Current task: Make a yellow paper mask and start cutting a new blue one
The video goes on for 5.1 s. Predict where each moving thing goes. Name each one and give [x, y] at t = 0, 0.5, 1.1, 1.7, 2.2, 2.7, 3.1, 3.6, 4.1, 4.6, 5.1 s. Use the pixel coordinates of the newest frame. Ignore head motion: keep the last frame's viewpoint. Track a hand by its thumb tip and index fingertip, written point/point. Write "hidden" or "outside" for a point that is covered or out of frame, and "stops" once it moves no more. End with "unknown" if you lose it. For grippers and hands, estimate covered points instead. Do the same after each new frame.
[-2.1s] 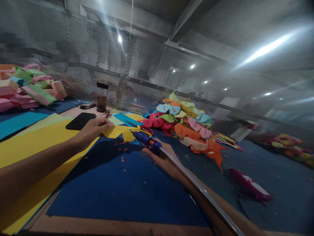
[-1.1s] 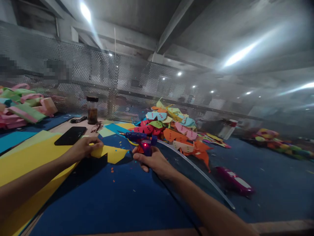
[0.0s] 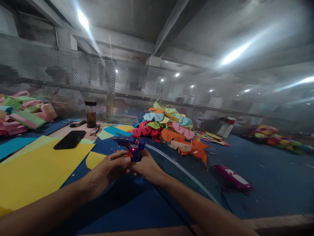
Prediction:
blue hot glue gun: [133, 146] [127, 144] [126, 145] [128, 147] stops
long clear glue stick: [185, 170] [178, 170] [156, 158] [150, 154] [148, 153] stops
left hand: [133, 160]/[134, 157] [131, 155]/[133, 153] [129, 157]/[131, 156] [131, 160]/[131, 162] [131, 160]/[131, 162] [131, 161]/[129, 163] stops
right hand: [123, 167]/[125, 152] [121, 172]/[125, 151] [149, 155]/[149, 149] [151, 155]/[151, 155] [151, 154]/[150, 156] [148, 155]/[150, 155] [149, 154]/[149, 154] [149, 152]/[148, 156] [148, 152]/[148, 159] [148, 152]/[149, 161] [149, 151]/[149, 163]

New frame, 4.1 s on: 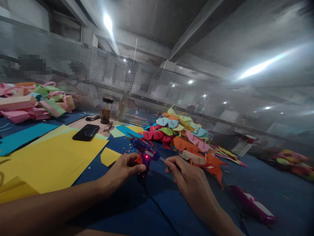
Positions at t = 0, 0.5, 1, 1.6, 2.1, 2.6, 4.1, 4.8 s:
right hand: [167, 161]/[165, 167] [168, 160]/[166, 169] [168, 160]/[166, 171] [168, 160]/[167, 174] [166, 161]/[168, 158] [167, 162]/[168, 163] [166, 160]/[166, 168] [166, 159]/[166, 169]

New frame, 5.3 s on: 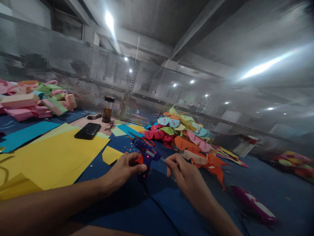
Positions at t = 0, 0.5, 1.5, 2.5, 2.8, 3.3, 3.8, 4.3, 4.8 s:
blue hot glue gun: [148, 153] [148, 153] [148, 153] [148, 153] [148, 152] [148, 153] [148, 152] [146, 150] [144, 146]
long clear glue stick: [165, 160] [165, 160] [169, 163] [165, 161] [165, 160] [164, 160] [164, 160] [163, 157] [195, 179]
left hand: [151, 166]/[141, 168] [150, 166]/[142, 168] [150, 167]/[143, 169] [150, 166]/[140, 169] [150, 166]/[142, 168] [151, 166]/[145, 166] [151, 167]/[144, 168] [150, 164]/[146, 164] [149, 158]/[142, 160]
right hand: [168, 158]/[168, 169] [166, 158]/[167, 170] [168, 165]/[167, 164] [168, 162]/[167, 167] [168, 161]/[166, 168] [166, 160]/[166, 170] [166, 159]/[166, 170] [164, 158]/[162, 158] [146, 172]/[150, 162]

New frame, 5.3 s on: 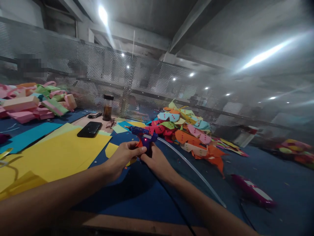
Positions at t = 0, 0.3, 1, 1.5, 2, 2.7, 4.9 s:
blue hot glue gun: [145, 137] [152, 138] [150, 146] [146, 150] [147, 153] [147, 154] [132, 148]
yellow paper mask: [113, 151] [113, 151] [120, 148] [118, 146] [118, 145] [118, 145] [110, 126]
long clear glue stick: [195, 169] [207, 160] [207, 167] [218, 182] [217, 185] [210, 192] [202, 157]
left hand: [149, 150]/[146, 148] [137, 148]/[136, 145] [121, 147]/[116, 148] [119, 144]/[115, 146] [119, 142]/[116, 145] [118, 142]/[115, 144] [109, 125]/[106, 127]
right hand: [141, 152]/[139, 146] [146, 147]/[148, 148] [144, 155]/[144, 155] [143, 158]/[142, 154] [143, 159]/[143, 153] [143, 160]/[146, 160] [127, 155]/[137, 166]

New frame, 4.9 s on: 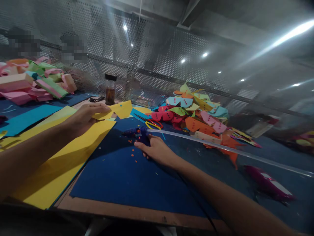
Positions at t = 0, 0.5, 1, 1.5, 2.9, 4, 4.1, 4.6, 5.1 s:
blue hot glue gun: [140, 135] [136, 135] [140, 136] [160, 136] [156, 139] [157, 140] stops
yellow paper mask: [114, 110] [113, 110] [114, 111] [120, 119] [122, 128] stops
long clear glue stick: [228, 149] [221, 144] [222, 148] [249, 166] [232, 184] [228, 186] [228, 186] [226, 186] [223, 191]
left hand: [113, 109]/[110, 111] [113, 110]/[112, 111] [113, 110]/[112, 112] [119, 118]/[118, 119] [123, 124]/[121, 126] stops
right hand: [134, 142]/[145, 154] [132, 142]/[141, 151] [136, 143]/[141, 147] [152, 144]/[154, 149] [151, 146]/[151, 141] [151, 147]/[152, 143] [151, 147]/[152, 144] [151, 148]/[154, 148] [152, 149]/[155, 150]

